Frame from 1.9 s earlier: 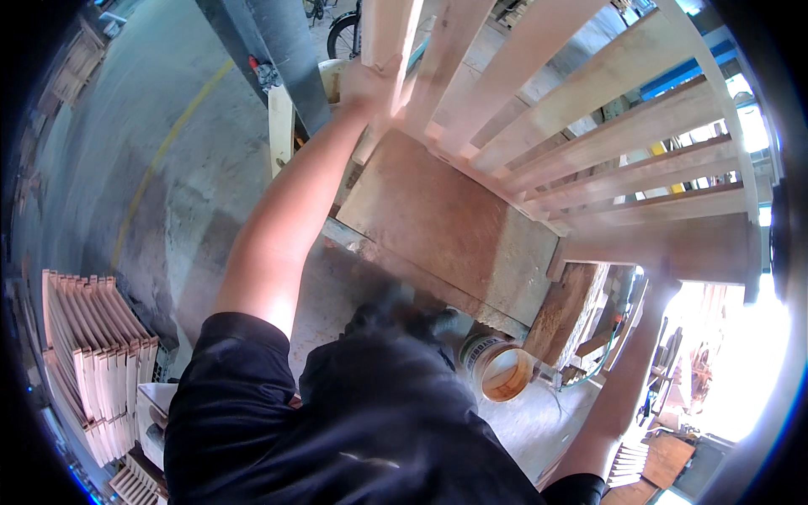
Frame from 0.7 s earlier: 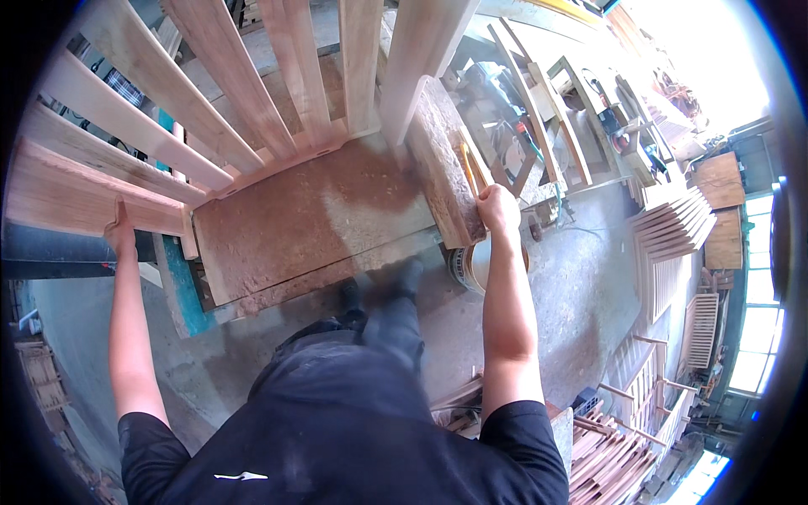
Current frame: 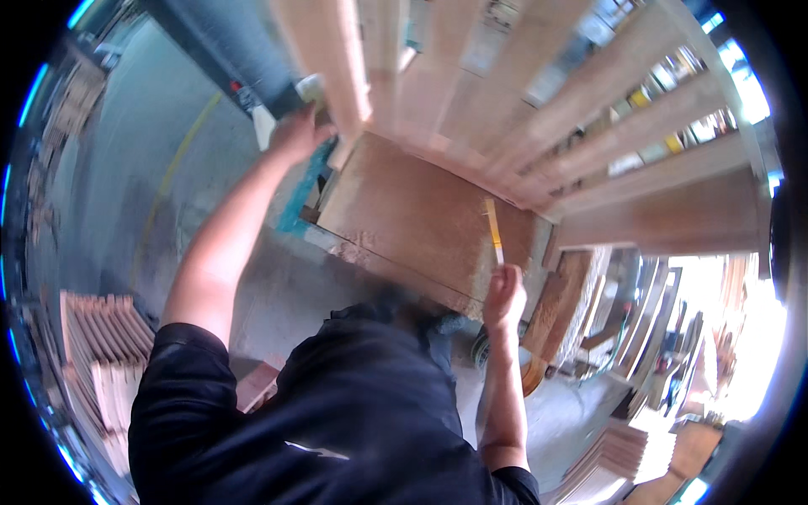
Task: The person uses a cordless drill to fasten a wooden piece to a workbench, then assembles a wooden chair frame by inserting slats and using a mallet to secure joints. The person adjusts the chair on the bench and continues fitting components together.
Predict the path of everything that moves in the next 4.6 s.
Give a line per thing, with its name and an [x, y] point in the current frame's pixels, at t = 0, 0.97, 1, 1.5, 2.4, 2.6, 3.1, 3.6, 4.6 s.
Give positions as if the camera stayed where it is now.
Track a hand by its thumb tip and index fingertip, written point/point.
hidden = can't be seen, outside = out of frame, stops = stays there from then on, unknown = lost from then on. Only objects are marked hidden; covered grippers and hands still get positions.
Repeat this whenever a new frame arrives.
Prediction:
small yellow glue brush: [494, 231] [375, 117] [375, 117] hidden hidden hidden [478, 264] [636, 240] outside
left hand: [328, 125]/[308, 103] [312, 179]/[292, 164] [312, 179]/[292, 163] [312, 179]/[292, 164] [313, 180]/[293, 163] [314, 178]/[295, 162] [304, 173]/[286, 148] [447, 161]/[454, 169] [458, 147]/[473, 138]
right hand: [499, 272]/[500, 267] [368, 138]/[378, 125] [368, 137]/[377, 126] [389, 131]/[388, 130] [385, 148]/[391, 150] [394, 175]/[399, 185] [471, 290]/[474, 313] [607, 255]/[589, 264] outside

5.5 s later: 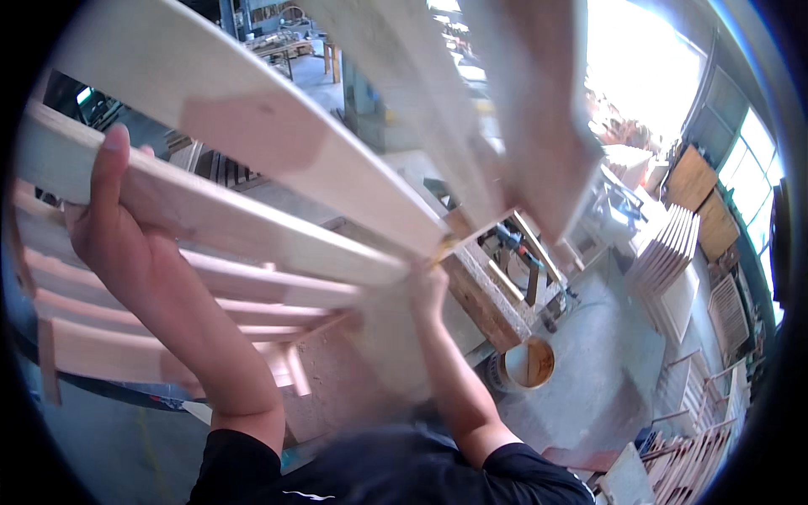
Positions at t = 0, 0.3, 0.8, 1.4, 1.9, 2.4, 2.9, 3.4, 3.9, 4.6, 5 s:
slatted wooden chair frame: [259, 221] [286, 225] [332, 196] [332, 210] [263, 243] [262, 241] [302, 223] [312, 234] [375, 243] [328, 264] [345, 264]
small yellow glue brush: [442, 252] [375, 300] [372, 306] [465, 298] [503, 229] [595, 143] [572, 121] [552, 105] [521, 103] [520, 85] [526, 94]
left hand: [118, 129]/[94, 141] [262, 161]/[203, 148] [352, 181]/[298, 156] [352, 207]/[314, 192] [211, 333]/[164, 345] [192, 321]/[167, 294] [162, 298]/[160, 292] unknown
right hand: [419, 258]/[413, 259] [358, 296]/[352, 307] [357, 305]/[349, 316] [447, 303]/[441, 313] [500, 259]/[495, 244] [564, 156]/[549, 157] [561, 108]/[559, 101] [533, 105]/[530, 98] [514, 109]/[507, 98] [518, 105]/[511, 100] [511, 109]/[509, 98]

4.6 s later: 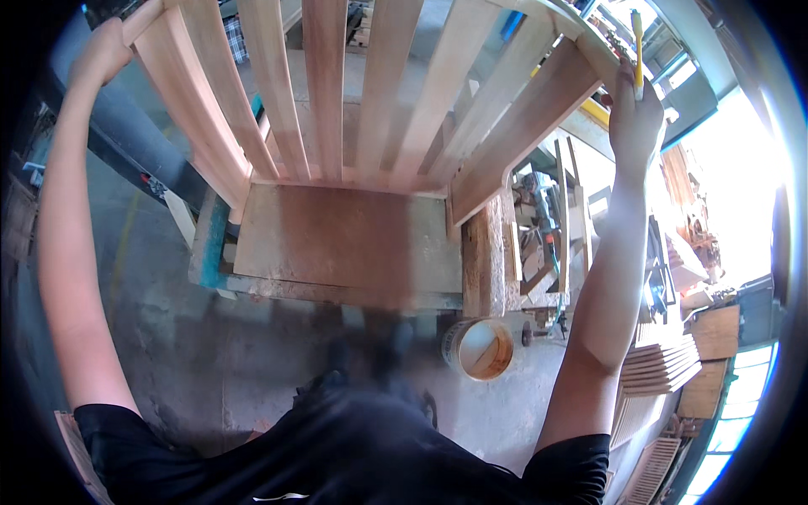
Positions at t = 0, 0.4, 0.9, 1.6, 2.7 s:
slatted wooden chair frame: [353, 95] [373, 111] [375, 115] [358, 114] [354, 99]
left hand: [117, 46]/[118, 36] [131, 35]/[129, 29] unknown
right hand: [626, 68]/[624, 70] [617, 71]/[622, 66] [616, 51]/[610, 50] [630, 78]/[636, 62] [635, 70]/[633, 62]

